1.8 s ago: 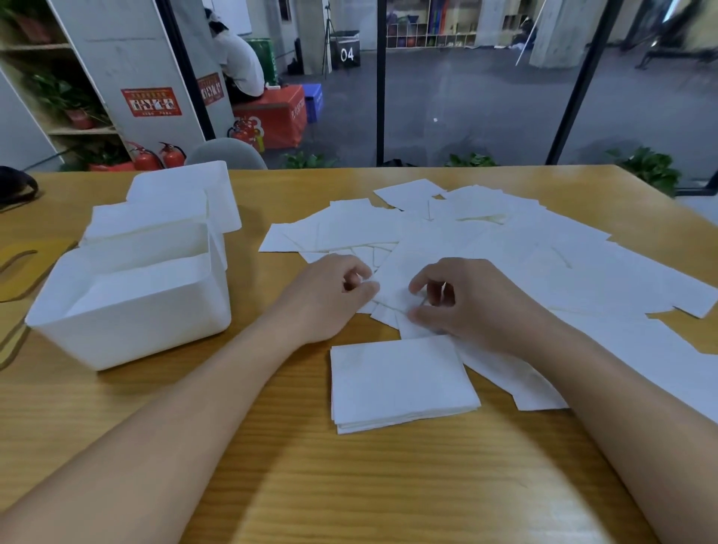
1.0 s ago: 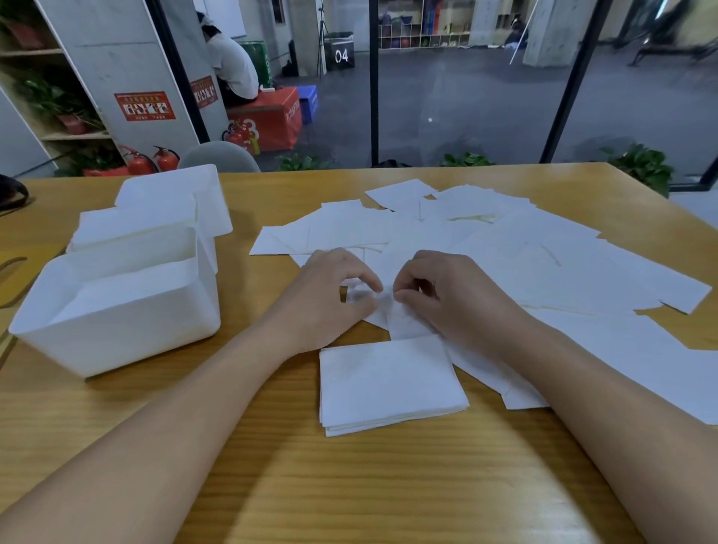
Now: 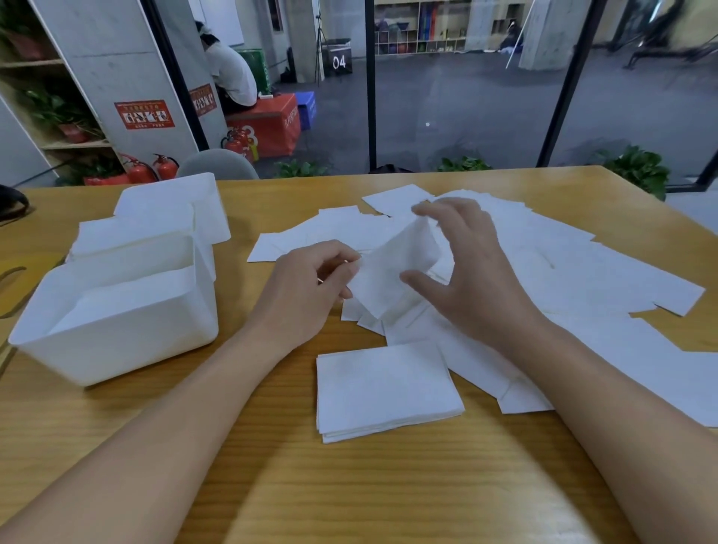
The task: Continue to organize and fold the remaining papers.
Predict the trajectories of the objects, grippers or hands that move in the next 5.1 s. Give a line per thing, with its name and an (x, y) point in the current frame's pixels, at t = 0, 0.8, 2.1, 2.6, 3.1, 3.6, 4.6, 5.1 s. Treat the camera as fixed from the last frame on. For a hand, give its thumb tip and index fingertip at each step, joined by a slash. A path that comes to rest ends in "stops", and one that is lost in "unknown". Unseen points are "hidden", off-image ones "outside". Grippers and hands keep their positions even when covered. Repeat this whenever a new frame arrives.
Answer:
white paper sheet: (393, 269) (396, 290) (387, 384) (387, 384) (387, 384) (387, 384) hidden hidden
white paper sheet: hidden hidden (379, 306) (385, 298) (380, 288) (374, 292) (390, 381) (390, 381)
left hand: (351, 263)/(360, 270) (370, 274)/(377, 274) (356, 291)/(364, 290) (378, 281)/(364, 294) (352, 264)/(371, 245) (349, 265)/(352, 254) (383, 294)/(383, 288) (407, 301)/(398, 306)
right hand: (405, 274)/(414, 216) (409, 271)/(406, 272) (403, 320)/(409, 326) (403, 320)/(411, 326) (400, 285)/(391, 229) (402, 274)/(408, 281) (418, 308)/(411, 296) (423, 302)/(412, 282)

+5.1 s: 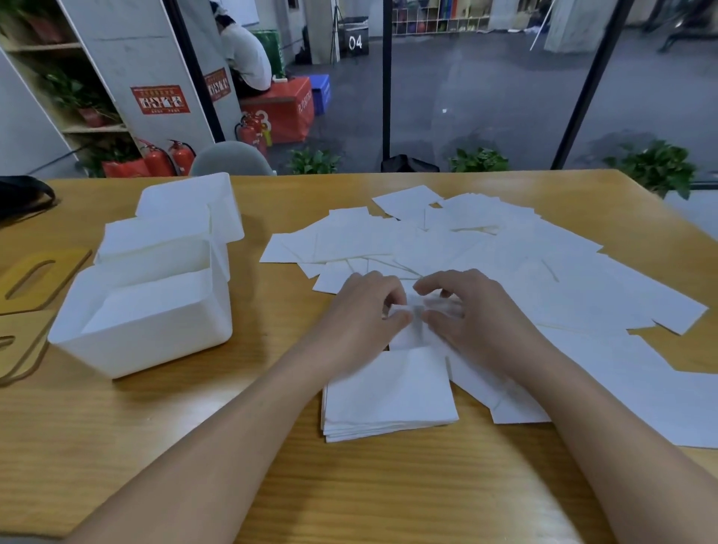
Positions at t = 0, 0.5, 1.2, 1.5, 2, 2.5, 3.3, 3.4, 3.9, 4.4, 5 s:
white paper sheet: (413, 322) (390, 305) (391, 383) (389, 383) (389, 383) (389, 383) (389, 383) (389, 383) hidden hidden hidden
white paper sheet: hidden hidden (390, 321) (390, 321) (396, 317) (368, 299) (380, 291) (381, 296) (382, 376) (382, 388) (382, 388)
white paper sheet: hidden hidden hidden hidden hidden hidden hidden hidden (381, 310) (385, 307) (357, 326)
left hand: (409, 310)/(401, 315) (357, 276)/(350, 279) (345, 357)/(344, 348) (373, 308)/(357, 323) (388, 304)/(363, 321) (328, 271)/(342, 286) (361, 283)/(357, 263) (355, 278)/(354, 261) (350, 374)/(374, 298) (368, 317)/(371, 314) (360, 290)/(349, 302)
right hand: (425, 312)/(416, 292) (430, 286)/(428, 294) (428, 364)/(421, 341) (408, 331)/(417, 331) (406, 335)/(416, 337) (411, 325)/(411, 322) (424, 285)/(417, 286) (427, 288)/(418, 288) (416, 350)/(408, 328) (408, 327)/(415, 325) (423, 272)/(410, 281)

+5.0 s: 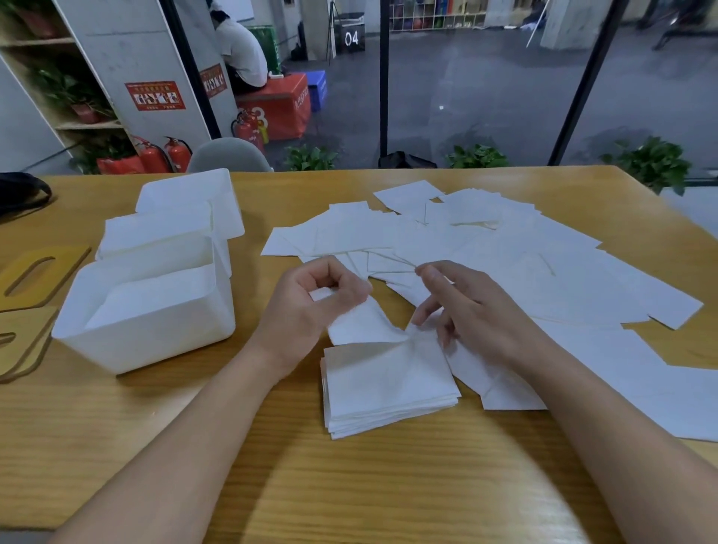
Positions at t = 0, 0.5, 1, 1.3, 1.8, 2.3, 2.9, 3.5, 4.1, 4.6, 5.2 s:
white paper sheet: (361, 320) (375, 325) (387, 311) (392, 367) (389, 375) (389, 375) (389, 375) hidden hidden hidden hidden
white paper sheet: hidden hidden hidden (346, 271) (346, 271) (352, 273) (385, 305) (389, 373) stops
white paper sheet: hidden hidden hidden hidden hidden hidden hidden hidden (346, 244) (349, 243) (407, 302)
left hand: (364, 285)/(352, 296) (367, 314)/(373, 249) (361, 286)/(363, 260) (360, 346)/(385, 299) (355, 291)/(353, 281) (343, 279)/(346, 291) (363, 287)/(357, 290) (353, 347)/(366, 307) (345, 274)/(353, 273) (345, 271)/(355, 261) (356, 323)/(389, 315)
right hand: (426, 267)/(413, 275) (399, 302)/(383, 272) (419, 280)/(415, 271) (411, 330)/(410, 312) (402, 335)/(410, 323) (404, 323)/(406, 307) (409, 301)/(415, 296) (418, 338)/(415, 322) (402, 336)/(408, 333) (403, 332)/(407, 326) (423, 296)/(421, 271)

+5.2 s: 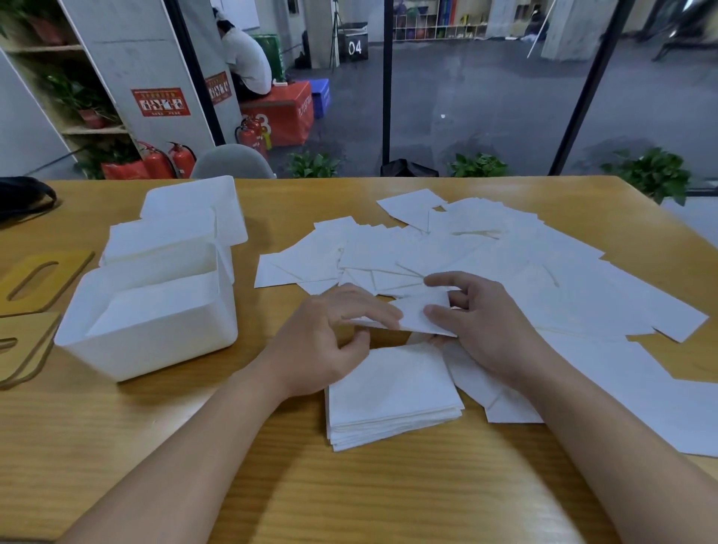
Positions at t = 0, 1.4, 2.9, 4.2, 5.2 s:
white paper sheet: (411, 312) (392, 384) (392, 384) hidden hidden
white paper sheet: hidden (361, 263) (396, 307) (390, 392) (390, 392)
left hand: (360, 332)/(393, 325) (356, 281)/(369, 276) (367, 298)/(377, 296) (363, 281)/(375, 279) (355, 259)/(361, 241)
right hand: (427, 305)/(425, 280) (408, 342)/(411, 342) (423, 305)/(420, 303) (402, 347)/(407, 345) (402, 348)/(408, 347)

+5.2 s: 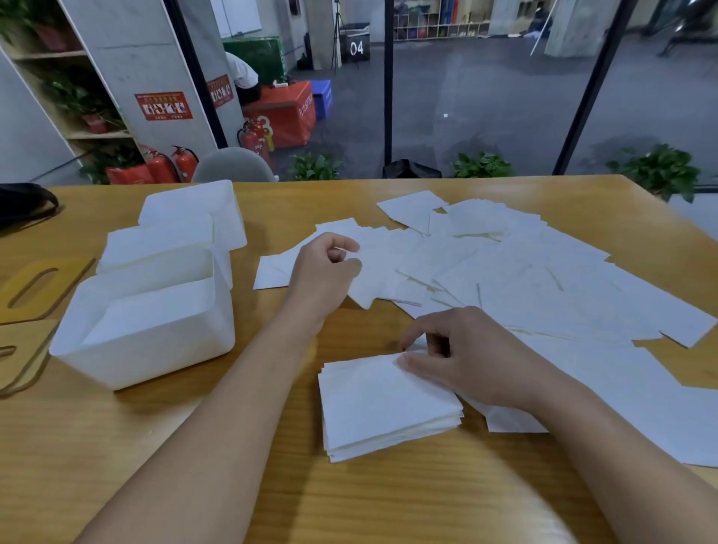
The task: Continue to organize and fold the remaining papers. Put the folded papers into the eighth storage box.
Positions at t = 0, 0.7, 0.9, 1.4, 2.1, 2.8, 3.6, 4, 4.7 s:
stack of folded white papers: (387, 406) (387, 406) (387, 406) (387, 406) (387, 406) (385, 407) (387, 430) (388, 443) (365, 486)
white paper sheet: (372, 273) (368, 291) (367, 293) (402, 347) (389, 398) hidden hidden hidden hidden
left hand: (353, 263)/(359, 246) (353, 286)/(362, 262) (355, 270)/(367, 271) (404, 331)/(399, 257) (349, 355)/(346, 318) (374, 401)/(356, 363) (372, 412)/(322, 316) (359, 414)/(346, 375) (343, 442)/(257, 338)
right hand: (400, 355)/(407, 354) (408, 341)/(411, 343) (408, 341)/(413, 344) (423, 290)/(413, 269) (412, 366)/(416, 328) (408, 403)/(396, 344) (412, 424)/(453, 403) (410, 418)/(426, 362) (402, 428)/(434, 335)

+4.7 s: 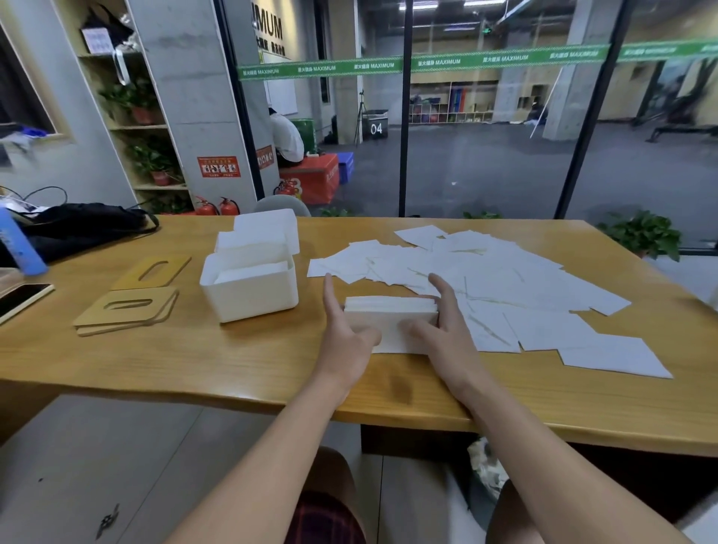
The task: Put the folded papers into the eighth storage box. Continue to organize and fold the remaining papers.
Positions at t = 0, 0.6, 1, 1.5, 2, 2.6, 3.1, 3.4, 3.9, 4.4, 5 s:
stack of folded white papers: (390, 324) (389, 329) (389, 331) (374, 322) (291, 302) (243, 255) (246, 268) stops
left hand: (375, 333)/(331, 268) (370, 335)/(347, 278) (369, 333)/(352, 285) (350, 308)/(328, 276) (249, 295)/(242, 276) (219, 246)/(219, 244) (224, 256)/(229, 248) (245, 269)/(240, 268) (315, 250)/(317, 257) (399, 290)/(401, 281) (385, 270)/(388, 277)
right hand: (409, 319)/(428, 270) (405, 321)/(421, 274) (406, 326)/(418, 282) (396, 316)/(411, 291) (331, 300)/(335, 295) (270, 243)/(269, 243) (270, 260)/(272, 253) (266, 269)/(268, 257) (325, 256)/(327, 253) (418, 291)/(418, 287) (405, 283)/(407, 284)

